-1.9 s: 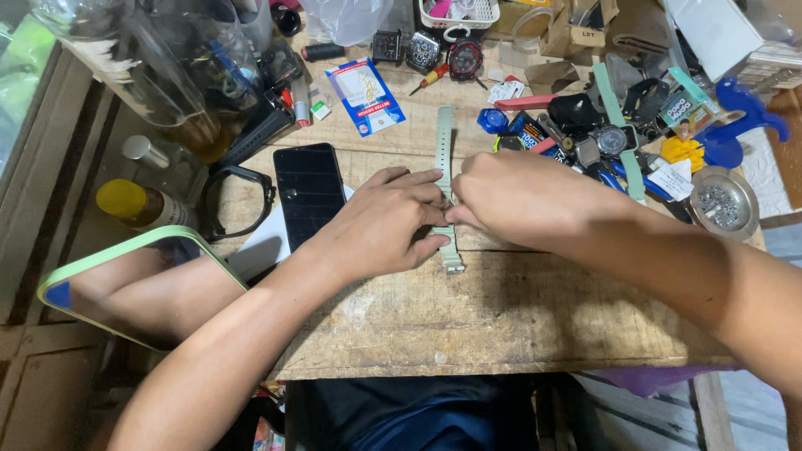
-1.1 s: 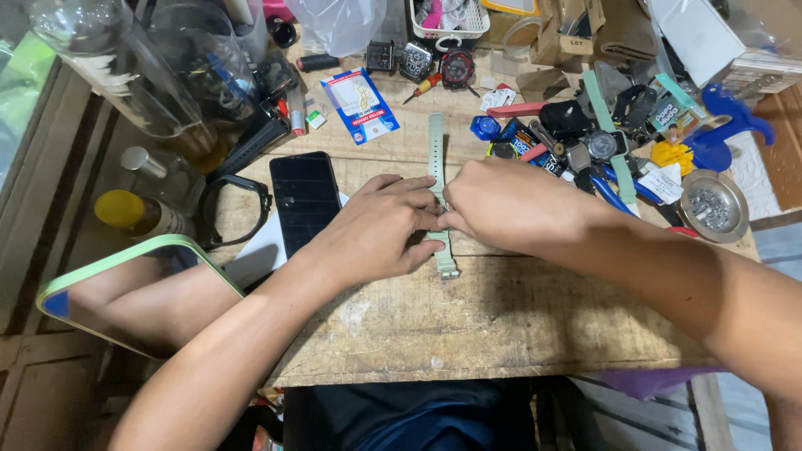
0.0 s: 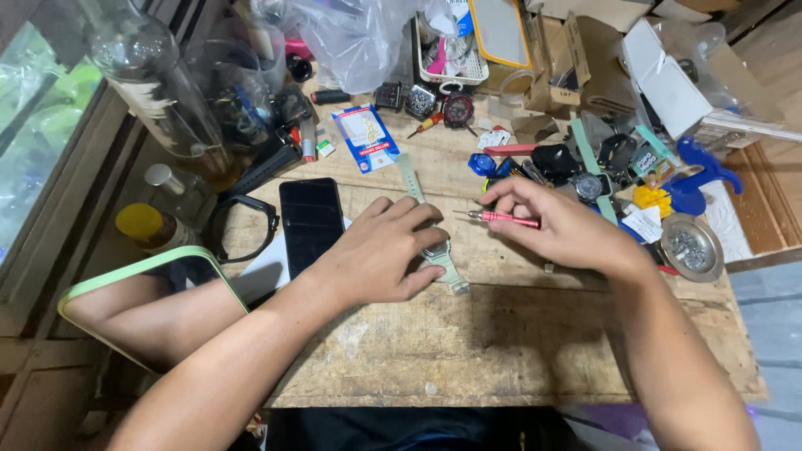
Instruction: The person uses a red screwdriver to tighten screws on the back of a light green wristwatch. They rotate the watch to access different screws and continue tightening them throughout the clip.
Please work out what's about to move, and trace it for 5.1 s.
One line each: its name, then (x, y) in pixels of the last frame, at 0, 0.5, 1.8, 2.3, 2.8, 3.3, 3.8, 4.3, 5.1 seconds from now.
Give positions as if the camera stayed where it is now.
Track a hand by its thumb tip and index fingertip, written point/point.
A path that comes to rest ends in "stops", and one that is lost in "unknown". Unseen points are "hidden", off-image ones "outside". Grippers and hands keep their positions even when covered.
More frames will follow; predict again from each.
light green wristwatch: (435, 248) (440, 227) (442, 232) stops
red screwdriver: (501, 218) (544, 194) (513, 215) (511, 215) (511, 215) (509, 214) (514, 215) (496, 216) (495, 217)
left hand: (441, 271)/(441, 243) (426, 246)/(435, 210) (454, 255)/(450, 201) (458, 278)/(439, 201) stops
right hand: (499, 228)/(486, 202) (529, 201)/(522, 192) (500, 219)/(492, 213) (497, 216)/(490, 215) (495, 217)/(488, 216) (494, 218)/(486, 215) (497, 215)/(486, 209) (479, 216)/(471, 207) (475, 220)/(469, 209)

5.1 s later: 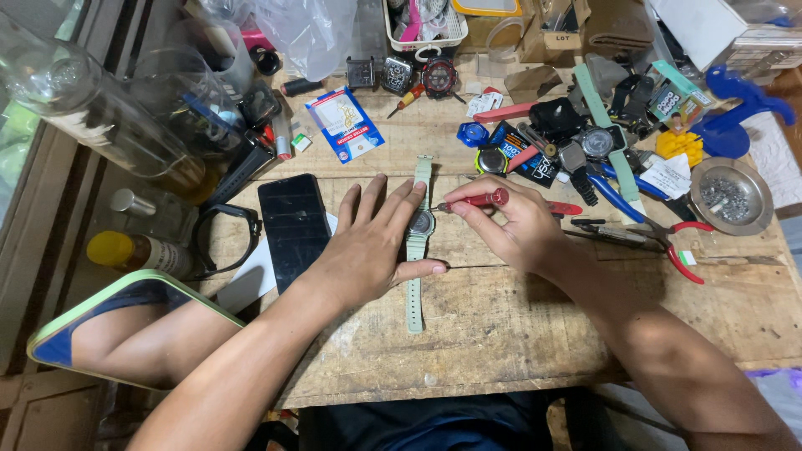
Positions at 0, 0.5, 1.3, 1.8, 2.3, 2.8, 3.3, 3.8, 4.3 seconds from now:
red screwdriver: (474, 200) (471, 203) (464, 187) (440, 174) (421, 195) (424, 198) (435, 186) hidden hidden
right hand: (453, 206)/(444, 194) (451, 208)/(444, 197) (444, 195)/(444, 187) (417, 195)/(442, 200) (412, 185)/(441, 188) (407, 187)/(446, 195) (424, 215)/(435, 200) (412, 206)/(441, 199) (414, 202)/(449, 202)

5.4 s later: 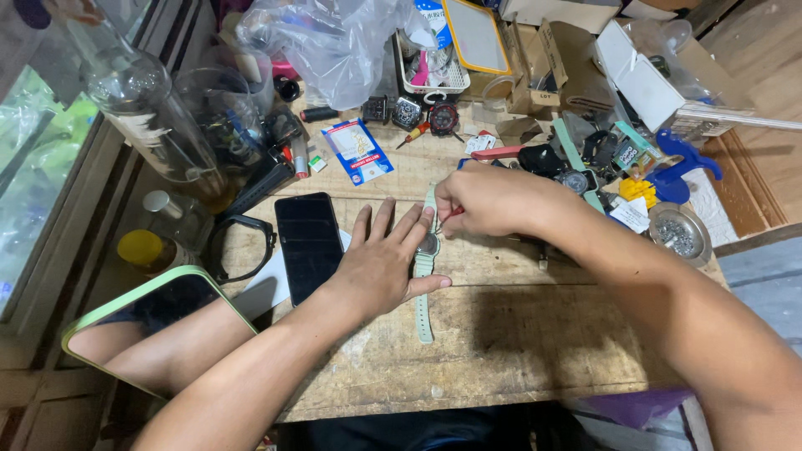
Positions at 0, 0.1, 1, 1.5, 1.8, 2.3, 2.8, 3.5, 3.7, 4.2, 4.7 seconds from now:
red screwdriver: (452, 214) (458, 214) (498, 209) (493, 215) stops
right hand: (441, 233)/(459, 226) (438, 223)/(465, 228) (498, 210)/(488, 207) (490, 216)/(480, 212) stops

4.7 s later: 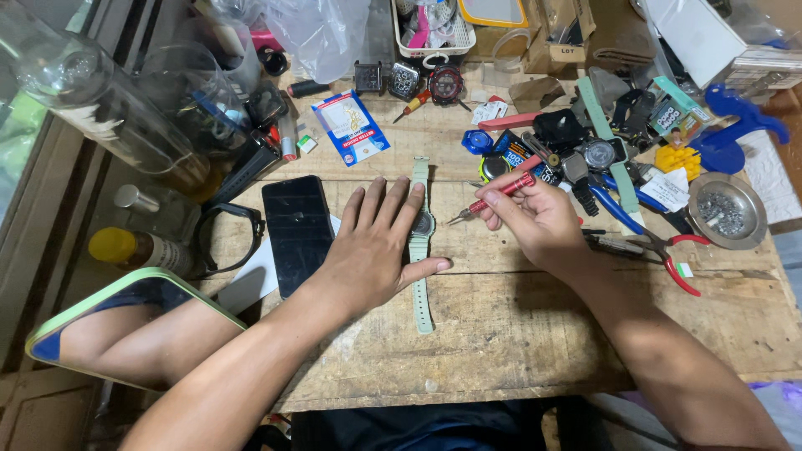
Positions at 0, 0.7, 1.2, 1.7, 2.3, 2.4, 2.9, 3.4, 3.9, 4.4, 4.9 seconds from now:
red screwdriver: (493, 198) (476, 209) (475, 211) (475, 211) (473, 210) (473, 211) (469, 213) (452, 207) (441, 216) (430, 224) (431, 225)
right hand: (491, 196)/(480, 192) (471, 211)/(462, 202) (467, 214)/(460, 206) (468, 214)/(459, 207) (464, 212)/(458, 206) (463, 214)/(458, 206) (443, 220)/(444, 211) (430, 224)/(446, 225) (416, 226)/(448, 219) (426, 240)/(441, 226) (417, 227)/(443, 228)

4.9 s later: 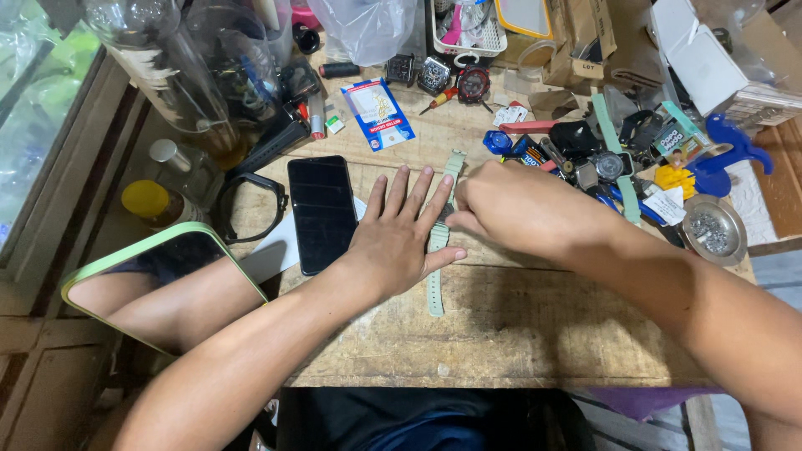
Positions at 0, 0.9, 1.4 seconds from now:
right hand: (451, 213)/(473, 217) (452, 230)/(471, 217) (458, 226)/(478, 229)

